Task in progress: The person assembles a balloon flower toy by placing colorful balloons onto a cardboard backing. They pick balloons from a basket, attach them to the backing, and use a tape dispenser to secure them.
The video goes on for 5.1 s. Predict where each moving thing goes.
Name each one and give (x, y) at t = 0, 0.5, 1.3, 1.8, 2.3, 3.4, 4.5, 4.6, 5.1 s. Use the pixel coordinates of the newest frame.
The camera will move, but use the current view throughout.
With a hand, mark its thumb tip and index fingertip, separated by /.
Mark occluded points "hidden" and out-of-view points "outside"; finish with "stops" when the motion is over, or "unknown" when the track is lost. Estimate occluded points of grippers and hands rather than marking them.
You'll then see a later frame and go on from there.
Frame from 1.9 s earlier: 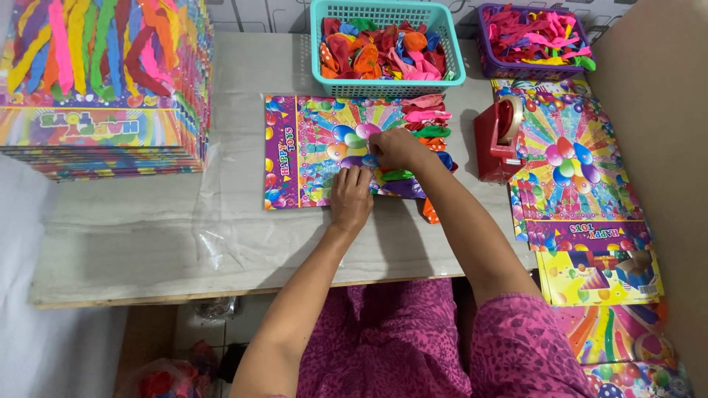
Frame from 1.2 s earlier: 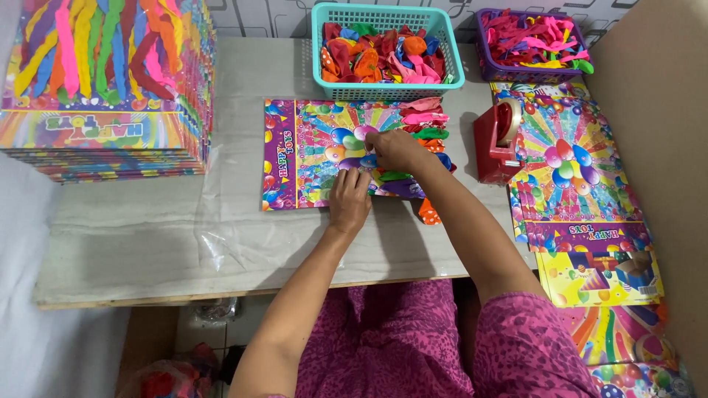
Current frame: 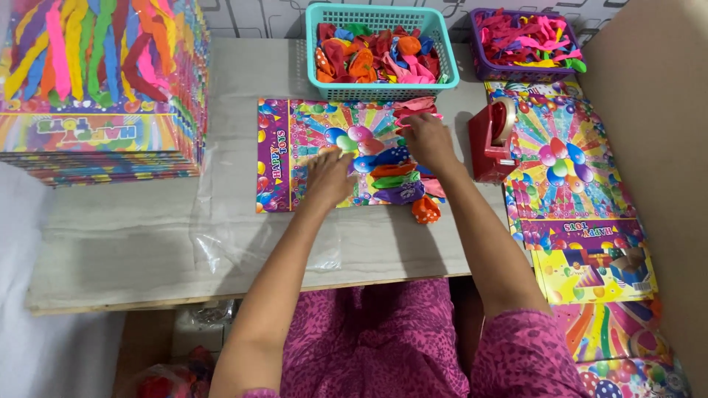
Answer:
red balloon: hidden hidden hidden hidden (357, 52) (385, 131) (373, 148) stops
left hand: (356, 178)/(354, 156) (367, 162)/(361, 143) (317, 104)/(322, 97) (319, 67)/(330, 56) (342, 45)/(340, 33) (355, 153)/(356, 134) (370, 186)/(366, 159) (368, 205)/(364, 172) (361, 182)/(355, 185)
right hand: (403, 130)/(399, 123) (380, 159)/(384, 139) (414, 106)/(403, 94) (343, 81)/(339, 72) (371, 38)/(374, 43) (402, 140)/(393, 121) (375, 151)/(379, 149) (376, 152)/(381, 149) (372, 148)/(377, 144)

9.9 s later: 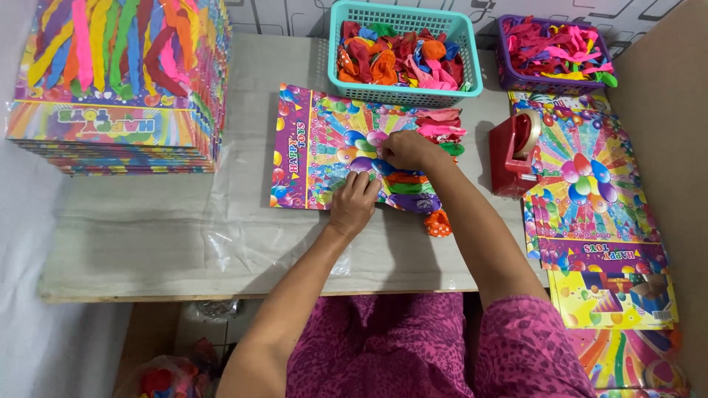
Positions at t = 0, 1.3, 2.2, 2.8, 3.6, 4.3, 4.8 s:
red balloon: (384, 151) (382, 153) (388, 147) (385, 151) (384, 153) (381, 151) (406, 152)
left hand: (371, 185)/(372, 190) (367, 185)/(368, 190) (369, 190)/(375, 180) (370, 195)/(376, 181) (371, 192)/(375, 178) (370, 189)/(372, 177) (377, 222)/(373, 185)
right hand: (388, 159)/(386, 160) (384, 162)/(378, 158) (387, 154)/(387, 151) (388, 157)/(385, 160) (383, 161)/(378, 158) (389, 162)/(375, 147) (428, 142)/(422, 135)

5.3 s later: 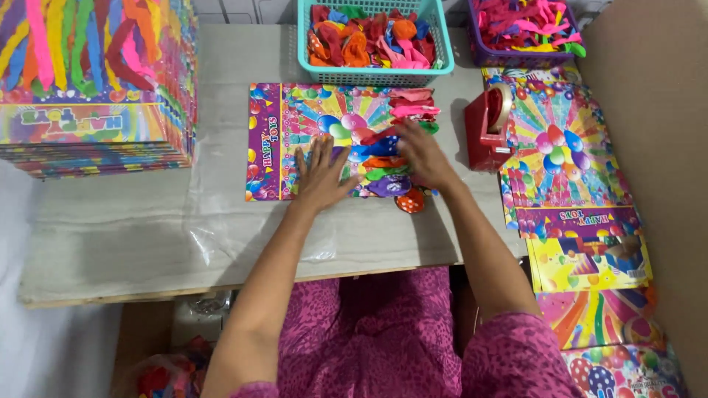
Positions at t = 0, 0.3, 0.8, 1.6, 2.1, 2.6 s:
orange polka-dot balloon: (410, 201) (413, 201) (423, 186) (432, 176) stops
left hand: (359, 176)/(350, 148) (365, 194)/(361, 185) (363, 172)/(365, 154) (349, 158)/(343, 137) (325, 90)/(332, 79) (370, 47)/(377, 37)
right hand: (400, 144)/(393, 126) (413, 202)/(423, 183) (425, 160)/(418, 142) (384, 152)/(382, 135) (420, 85)/(412, 74) (392, 55)/(394, 55)

